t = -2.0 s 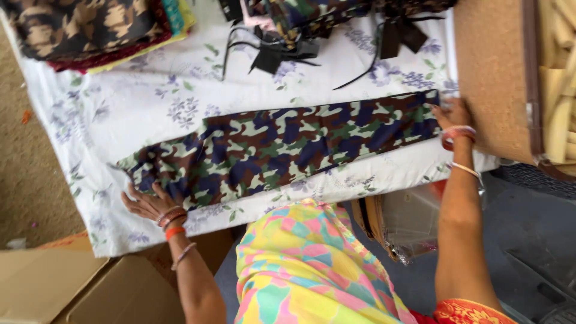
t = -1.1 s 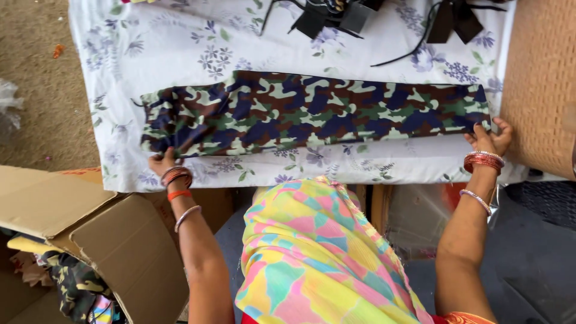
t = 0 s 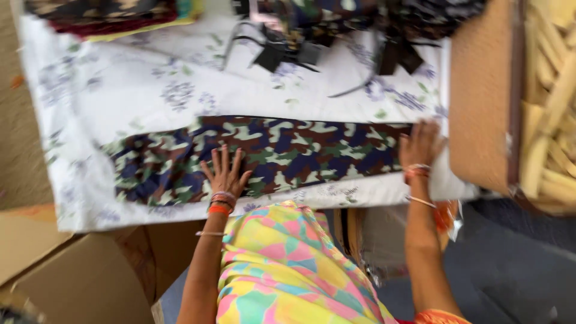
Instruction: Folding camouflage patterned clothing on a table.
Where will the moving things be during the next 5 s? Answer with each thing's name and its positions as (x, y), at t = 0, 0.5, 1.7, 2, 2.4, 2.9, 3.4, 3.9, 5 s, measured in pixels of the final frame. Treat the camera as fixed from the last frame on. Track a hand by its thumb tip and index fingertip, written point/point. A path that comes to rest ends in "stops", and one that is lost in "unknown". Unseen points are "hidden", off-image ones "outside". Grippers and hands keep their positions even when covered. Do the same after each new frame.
navy, green and brown camouflage pants: (272, 156) (261, 149) (245, 148) (247, 146) (245, 157) (257, 159) (248, 154) (251, 154) (252, 157)
left hand: (251, 172)/(239, 149) (188, 160)/(169, 143) (175, 183)/(151, 167) (149, 172)/(126, 162) (229, 163)/(220, 141) (235, 167)/(225, 144) (143, 166)/(118, 157) (190, 162)/(171, 147) (182, 141)/(186, 138)
right hand: (398, 136)/(414, 119) (382, 127)/(404, 109) (371, 119)/(392, 102) (366, 124)/(391, 108) (259, 168)/(261, 144) (381, 134)/(400, 118) (376, 128)/(394, 112) (340, 145)/(354, 124) (258, 140)/(247, 127)

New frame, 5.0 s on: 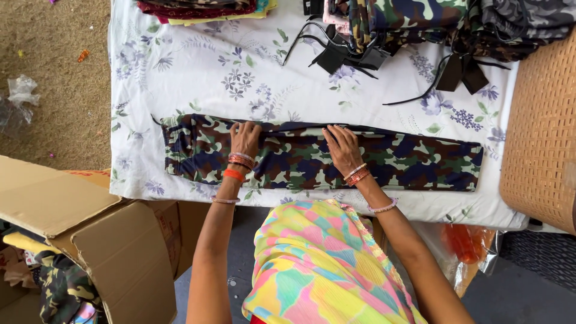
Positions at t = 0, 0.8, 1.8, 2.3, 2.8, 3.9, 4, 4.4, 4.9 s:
navy, green and brown camouflage pants: (317, 158) (300, 163) (308, 164) (313, 150) (300, 151) (314, 161) (314, 161) (303, 154) (305, 150)
left hand: (253, 132)/(258, 129) (289, 145)/(279, 120) (275, 136)/(262, 114) (305, 129)/(294, 102) (288, 136)/(271, 111) (333, 137)/(327, 104) (345, 130)/(338, 97) (308, 131)/(300, 102) (254, 117)/(259, 94)
right hand: (329, 143)/(323, 129) (297, 153)/(294, 130) (445, 167)/(468, 153) (450, 137)/(485, 125) (431, 155)/(452, 143) (417, 140)/(449, 125) (416, 131)/(452, 115) (446, 146)/(479, 136) (356, 163)/(365, 139)

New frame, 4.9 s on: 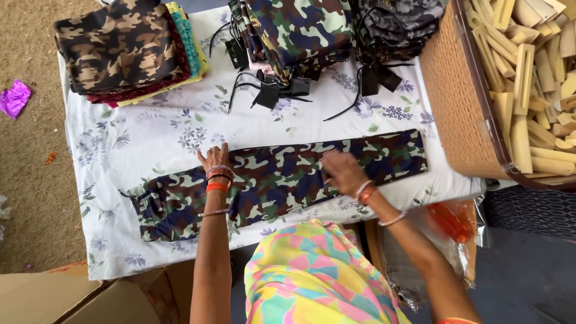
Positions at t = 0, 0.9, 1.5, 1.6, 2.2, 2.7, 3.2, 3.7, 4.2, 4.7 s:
navy, green and brown camouflage pants: (281, 182) (276, 183) (270, 185) (268, 185) (283, 183) (266, 182) (231, 201) (224, 194) (230, 193) (250, 190)
left hand: (225, 165)/(224, 145) (250, 176)/(239, 172) (251, 185)/(234, 173) (250, 186)/(233, 173) (250, 185)/(237, 171) (244, 177)/(236, 167) (217, 159)/(230, 170) (208, 167)/(209, 164) (209, 191)/(198, 191) (327, 160)/(325, 143)
right hand: (326, 179)/(326, 155) (355, 128)/(368, 103) (394, 143)/(417, 130) (393, 143)/(416, 130) (401, 140)/(415, 135) (319, 147)/(319, 141) (216, 196)/(228, 182) (238, 186)/(238, 178) (281, 193)/(278, 188) (277, 231)/(271, 216)

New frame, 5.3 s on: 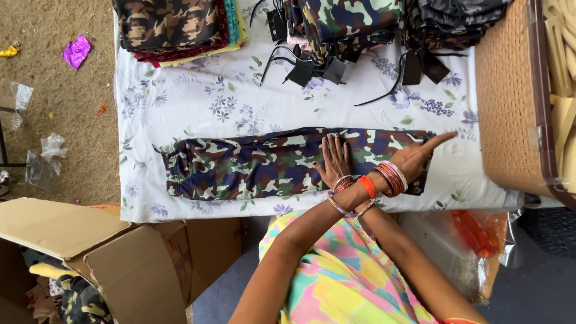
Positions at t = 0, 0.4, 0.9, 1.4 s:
navy, green and brown camouflage pants: (301, 164) (302, 162) (302, 165) (324, 158)
left hand: (423, 160)/(451, 128) (422, 166)/(450, 139) (432, 164)/(446, 151) (459, 161)/(473, 151)
right hand: (313, 161)/(324, 136) (316, 155)/(323, 134) (317, 162)/(317, 141) (343, 156)/(344, 135)

